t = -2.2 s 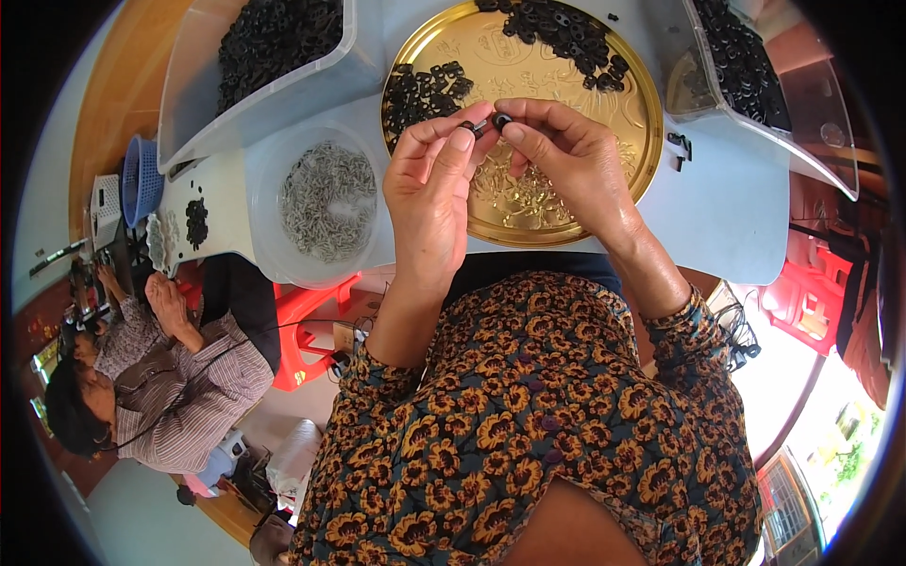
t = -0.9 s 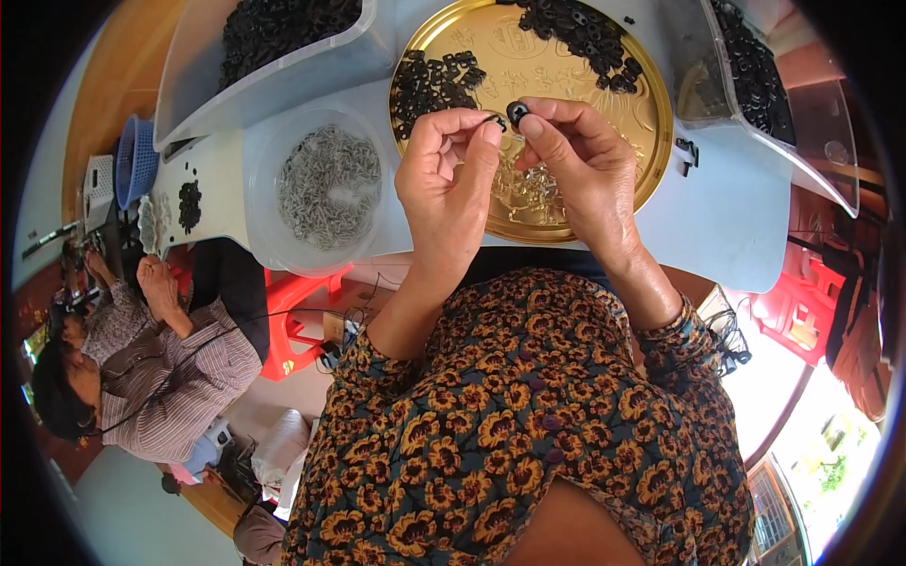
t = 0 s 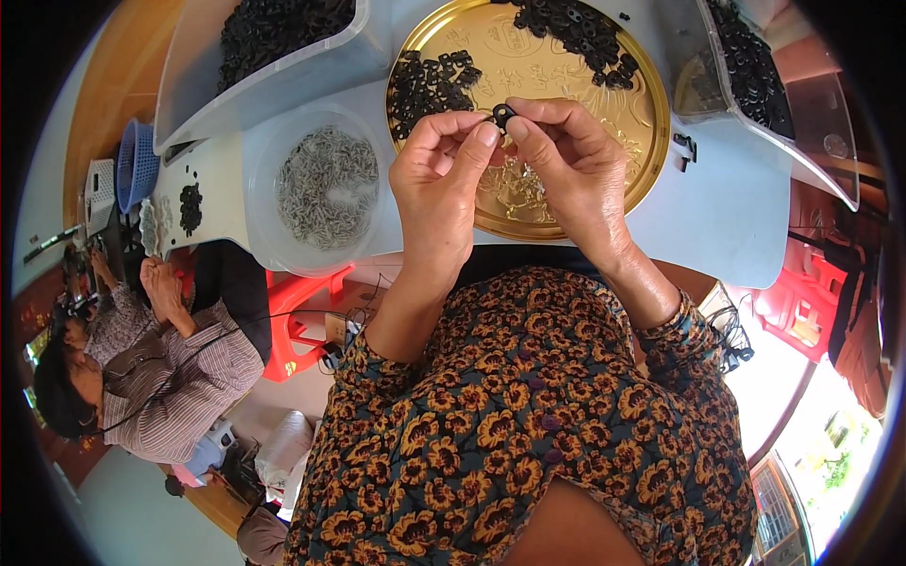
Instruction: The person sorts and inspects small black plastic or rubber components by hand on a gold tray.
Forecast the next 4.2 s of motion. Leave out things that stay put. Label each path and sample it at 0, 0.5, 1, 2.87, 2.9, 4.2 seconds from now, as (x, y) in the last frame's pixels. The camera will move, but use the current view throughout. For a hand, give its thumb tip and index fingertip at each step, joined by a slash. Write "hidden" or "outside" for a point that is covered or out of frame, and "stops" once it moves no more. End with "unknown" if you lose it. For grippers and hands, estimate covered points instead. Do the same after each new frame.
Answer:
black oval plastic cap: (503, 115) (491, 114) (500, 115) (492, 147) (496, 145) hidden
left hand: (491, 127)/(483, 116) (482, 126)/(476, 118) (490, 130)/(485, 118) (506, 170)/(499, 133) (510, 169)/(502, 130) (562, 244)/(581, 223)
right hand: (517, 129)/(513, 107) (510, 123)/(507, 108) (515, 125)/(513, 103) (518, 150)/(500, 97) (521, 147)/(507, 92) (624, 91)/(626, 74)

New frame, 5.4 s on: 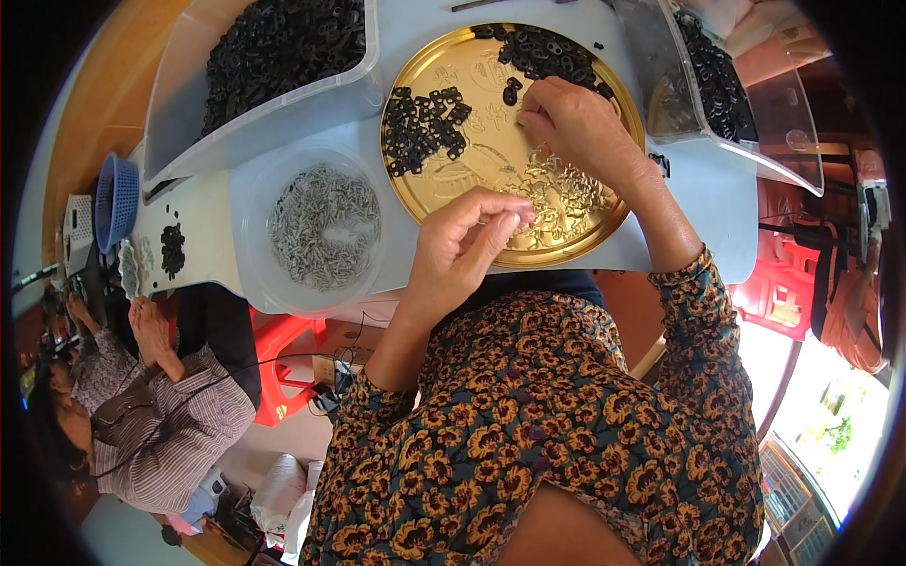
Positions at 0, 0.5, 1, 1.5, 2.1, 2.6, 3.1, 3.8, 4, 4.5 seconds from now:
small black plastic buckle frame: hidden (510, 153) (505, 185) (505, 212) (483, 205) (480, 206) (474, 185) (453, 204) (455, 203) (458, 194)
left hand: (512, 220)/(526, 207) (494, 168)/(496, 148) (496, 194)/(497, 179) (497, 219)/(500, 204) (477, 213)/(476, 198) (474, 212)/(476, 200) (466, 193)/(467, 178) (448, 211)/(444, 196) (452, 210)/(448, 196) (455, 199)/(453, 187)
right hand: (532, 115)/(542, 112) (527, 153)/(517, 135) (524, 181)/(505, 177) (520, 220)/(518, 211) (554, 153)/(555, 147) (550, 119)/(554, 117) (542, 110)/(543, 107) (469, 143)/(472, 132) (467, 143)/(475, 135) (480, 142)/(485, 134)

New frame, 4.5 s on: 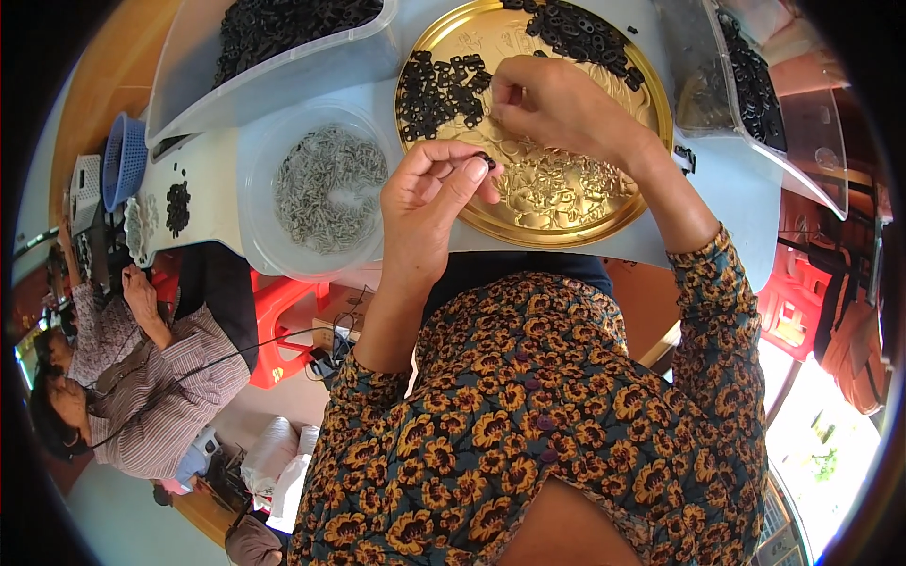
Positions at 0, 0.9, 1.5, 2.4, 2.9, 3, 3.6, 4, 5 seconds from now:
small black plastic buckle frame: (483, 160) (509, 148) (508, 147) (508, 142) (507, 143) (509, 145) (515, 147) (504, 145) (499, 142)
left hand: (478, 166)/(477, 152) (503, 152)/(501, 139) (503, 151)/(503, 140) (506, 148)/(506, 133) (501, 143)/(501, 134) (504, 143)/(504, 137) (509, 153)/(508, 143) (499, 149)/(499, 143) (495, 146)/(495, 141)
right hand: (509, 109)/(515, 102) (532, 149)/(529, 145) (530, 152)/(526, 147) (523, 142)/(521, 138) (546, 137)/(548, 129) (541, 149)/(546, 136) (533, 152)/(538, 143) (533, 152)/(533, 138) (533, 99)/(534, 91)

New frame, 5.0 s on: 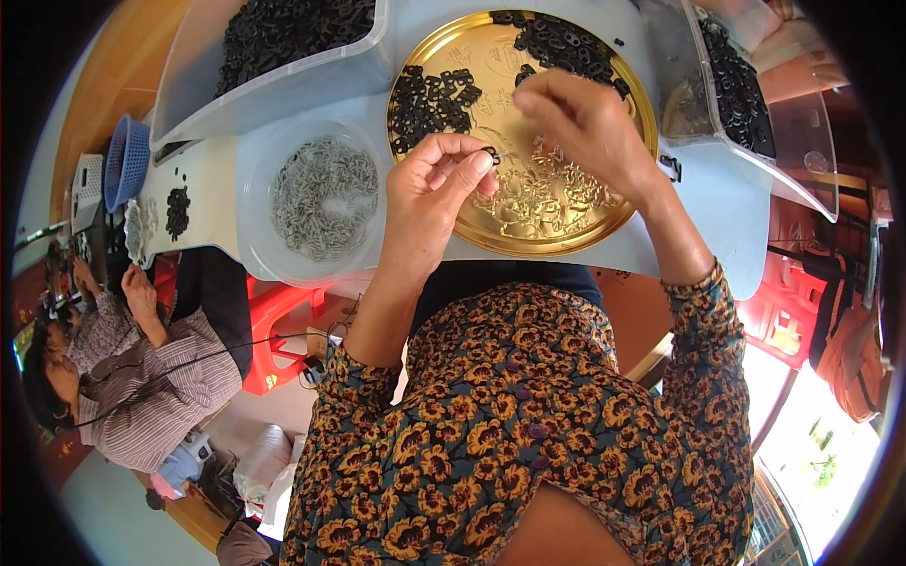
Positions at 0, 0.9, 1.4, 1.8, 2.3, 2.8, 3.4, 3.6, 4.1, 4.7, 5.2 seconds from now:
black oval plastic cap: (522, 79) (521, 106) (511, 117) (512, 128) (517, 129) (515, 130) (502, 137) (501, 136) (502, 133) (497, 156) (482, 171)
left hand: (486, 158)/(486, 153) (486, 157)/(486, 139) (484, 156)/(487, 136) (487, 155)/(487, 137) (482, 149)/(481, 137) (490, 148)/(484, 137) (489, 148)/(485, 138) (490, 149)/(487, 139) (477, 142)/(484, 136) (500, 174)/(511, 139) (497, 189)/(497, 158)
right hand: (524, 112)/(525, 105) (539, 106)/(519, 92) (529, 121)/(511, 105) (527, 123)/(512, 122) (534, 137)/(517, 119) (530, 140)/(523, 119) (517, 147)/(512, 127) (514, 146)/(510, 132) (521, 139)/(511, 121) (521, 156)/(504, 106) (510, 178)/(494, 110)

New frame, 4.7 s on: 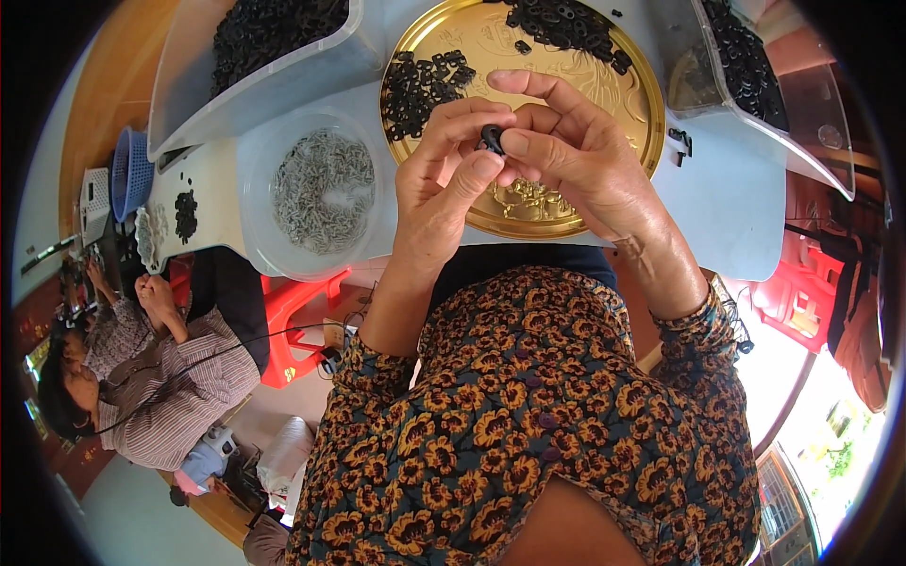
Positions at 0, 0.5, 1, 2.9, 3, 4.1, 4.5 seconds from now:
black oval plastic cap: (493, 137) (477, 154) hidden hidden hidden hidden hidden
small black plastic buckle frame: (522, 47) (522, 47) (522, 47) (503, 97) (499, 111) (493, 172) (485, 156)
left hand: (496, 156)/(505, 119) (493, 171)/(491, 139) (513, 167)/(495, 107) (477, 126)/(483, 111) (482, 127)/(487, 112) (487, 179)/(487, 164) (481, 162)/(482, 147)
right hand: (516, 135)/(497, 85) (505, 159)/(487, 90) (818, 72)/(766, 1) (517, 92)/(517, 103) (516, 104)/(515, 115) (574, 88)/(583, 91) (566, 75)/(573, 73)

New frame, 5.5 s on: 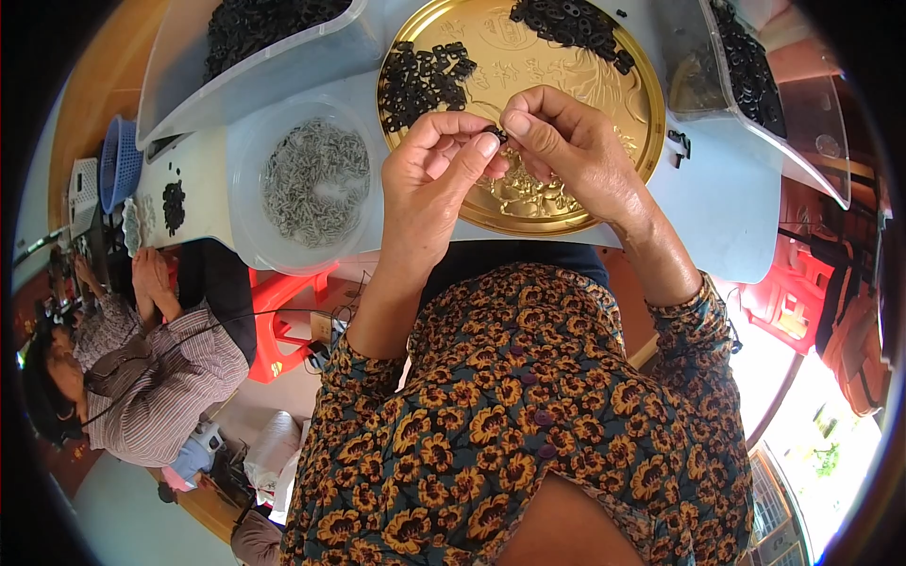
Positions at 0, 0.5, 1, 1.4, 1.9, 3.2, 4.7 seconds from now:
right hand: (510, 117)/(503, 126) (512, 115)/(505, 124) (511, 116)/(508, 118) (512, 115)/(510, 117) (509, 121)/(509, 121) (526, 133)/(532, 127) (558, 59)/(559, 50)

